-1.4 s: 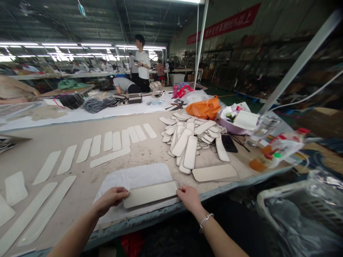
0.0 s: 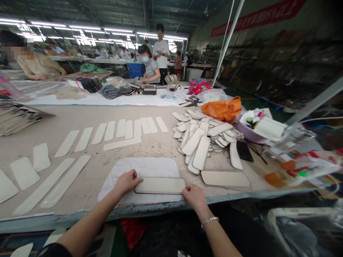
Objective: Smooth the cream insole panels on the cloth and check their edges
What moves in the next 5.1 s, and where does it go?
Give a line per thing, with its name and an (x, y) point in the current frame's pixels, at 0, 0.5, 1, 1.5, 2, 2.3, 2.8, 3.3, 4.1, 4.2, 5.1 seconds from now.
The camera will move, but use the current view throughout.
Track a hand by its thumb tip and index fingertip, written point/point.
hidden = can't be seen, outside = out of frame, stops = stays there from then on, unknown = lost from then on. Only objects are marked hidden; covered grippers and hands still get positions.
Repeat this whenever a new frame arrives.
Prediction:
cream insole panel: (160, 186) (162, 186) (161, 185) (161, 184) (161, 183) (160, 183) (164, 183) (163, 182) (165, 184) (166, 189) (187, 204)
beige dark-edged backing panel: (160, 187) (160, 187) (160, 187) (160, 187) (160, 187) (160, 187) (160, 187) (160, 187) (165, 186) (166, 190) (187, 206)
left hand: (142, 179)/(137, 178) (135, 190)/(139, 187) (136, 191)/(140, 188) (136, 191)/(140, 188) (136, 191)/(140, 188) (136, 191)/(140, 188) (165, 196)/(166, 182) (154, 192)/(156, 178) (157, 189)/(160, 187) (158, 184)/(160, 181) (180, 176)/(182, 173)
right hand: (186, 190)/(186, 194) (186, 190)/(186, 195) (186, 189)/(186, 194) (186, 188)/(188, 194) (148, 207)/(149, 185) (168, 193)/(171, 177) (174, 192)/(178, 177) (175, 190)/(179, 176) (184, 185)/(183, 187) (185, 188)/(184, 192) (190, 199)/(188, 196)

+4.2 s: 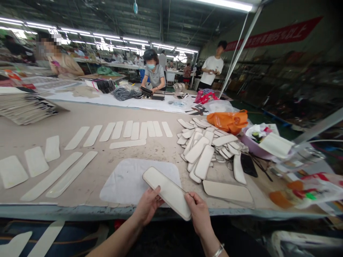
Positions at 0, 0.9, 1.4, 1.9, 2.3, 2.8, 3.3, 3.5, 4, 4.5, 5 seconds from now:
cream insole panel: (167, 193) (187, 211) (198, 224) (196, 223) (204, 218) (208, 232) (223, 244) (228, 249) (223, 250) outside outside
beige dark-edged backing panel: (167, 194) (187, 213) (197, 225) (196, 224) (204, 220) (208, 232) (223, 244) (228, 249) (222, 247) (228, 237) outside
left hand: (160, 187)/(162, 184) (183, 182)/(184, 179) (203, 202)/(201, 192) (201, 199)/(199, 193) (211, 219)/(210, 200) (214, 236)/(216, 225) (219, 200)/(248, 241) (223, 205)/(252, 250) (223, 203)/(243, 231) (228, 205)/(239, 219) (241, 218)/(256, 235)
right hand: (186, 195)/(185, 198) (191, 207)/(189, 203) (200, 205)/(200, 207) (200, 204)/(201, 204) (217, 198)/(219, 188) (229, 207)/(227, 196) (247, 221)/(243, 208) (252, 224)/(246, 211) (250, 235)/(243, 230) outside (263, 229)/(260, 225)

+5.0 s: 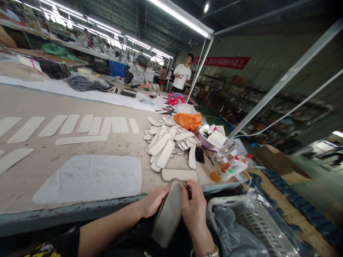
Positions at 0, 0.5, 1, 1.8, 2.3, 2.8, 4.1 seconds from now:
cream insole panel: (169, 213) (171, 210) (170, 213) (166, 213) (162, 213) (155, 209) (123, 179)
beige dark-edged backing panel: (169, 213) (171, 210) (170, 213) (166, 214) (162, 214) (155, 210) (122, 180)
left hand: (171, 183)/(181, 194) (177, 214)/(180, 205) (177, 209)/(179, 206) (173, 212)/(176, 207) (171, 209)/(173, 205) (156, 212)/(162, 205) (105, 176)/(102, 183)
right hand: (184, 188)/(184, 187) (187, 184)/(187, 186) (187, 181)/(188, 179) (185, 181)/(183, 180) (182, 179)/(180, 180) (178, 180)/(177, 181) (124, 185)/(131, 171)

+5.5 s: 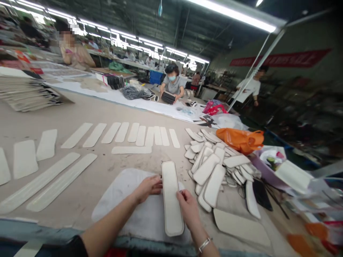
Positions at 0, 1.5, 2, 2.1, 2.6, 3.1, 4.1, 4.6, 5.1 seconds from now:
cream insole panel: (171, 198) (165, 172) (167, 173) (167, 172) (165, 171) (163, 168) (164, 171) (162, 168) (157, 163)
beige dark-edged backing panel: (171, 199) (165, 173) (167, 174) (167, 173) (165, 171) (163, 169) (164, 171) (162, 169) (157, 163)
left hand: (162, 177)/(163, 179) (166, 158)/(164, 160) (171, 158)/(168, 160) unknown
right hand: (178, 191)/(179, 199) (175, 156)/(173, 158) (179, 156)/(174, 161) (176, 156)/(172, 160) (169, 158)/(167, 162) (167, 159)/(168, 157) (167, 159)/(165, 159) (164, 161)/(164, 159) (162, 164)/(165, 170)

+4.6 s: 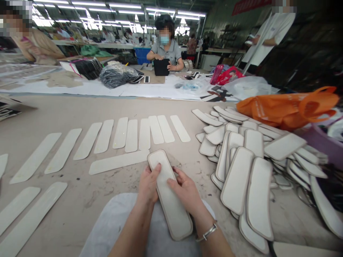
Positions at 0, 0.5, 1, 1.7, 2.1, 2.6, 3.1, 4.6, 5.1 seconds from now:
cream insole panel: (169, 194) (160, 184) (154, 174) (156, 172) (158, 174) (153, 172) (152, 171) (266, 187) (266, 187)
beige dark-edged backing panel: (169, 196) (160, 185) (153, 175) (155, 174) (157, 176) (152, 174) (152, 172) (273, 193) (273, 193)
beige dark-edged backing panel: (308, 251) hidden hidden hidden hidden hidden hidden outside outside
left hand: (163, 164)/(161, 163) (148, 160)/(147, 160) (147, 159)/(154, 160) (143, 160)/(149, 156) (138, 159)/(144, 157) (133, 160)/(141, 156) (134, 160)/(140, 155) unknown
right hand: (170, 180)/(169, 171) (168, 183)/(175, 194) (165, 189)/(167, 192) (164, 190)/(163, 190) (164, 193)/(169, 198) (165, 191)/(165, 191) (163, 190)/(165, 194) outside unknown

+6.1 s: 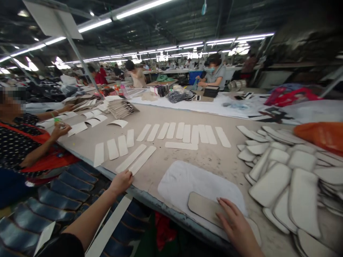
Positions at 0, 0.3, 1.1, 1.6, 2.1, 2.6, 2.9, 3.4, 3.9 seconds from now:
beige dark-edged backing panel: (221, 216) (223, 214) (232, 217) stops
cream insole panel: (141, 160) (147, 166) (189, 222) (207, 209) (207, 210) (212, 212) (210, 212) (209, 212) (208, 211)
left hand: (132, 176)/(131, 178) (149, 185)/(148, 185) (193, 204)/(184, 203) (198, 194)/(194, 195) (195, 192)/(194, 195) (198, 193)/(195, 195) stops
right hand: (221, 215)/(219, 201) (231, 213)/(228, 200) (258, 252)/(243, 234) (268, 236)/(263, 225) (265, 232)/(263, 229) (264, 231)/(264, 229) (265, 232)/(263, 229) (265, 233)/(262, 227) (265, 233)/(263, 226)

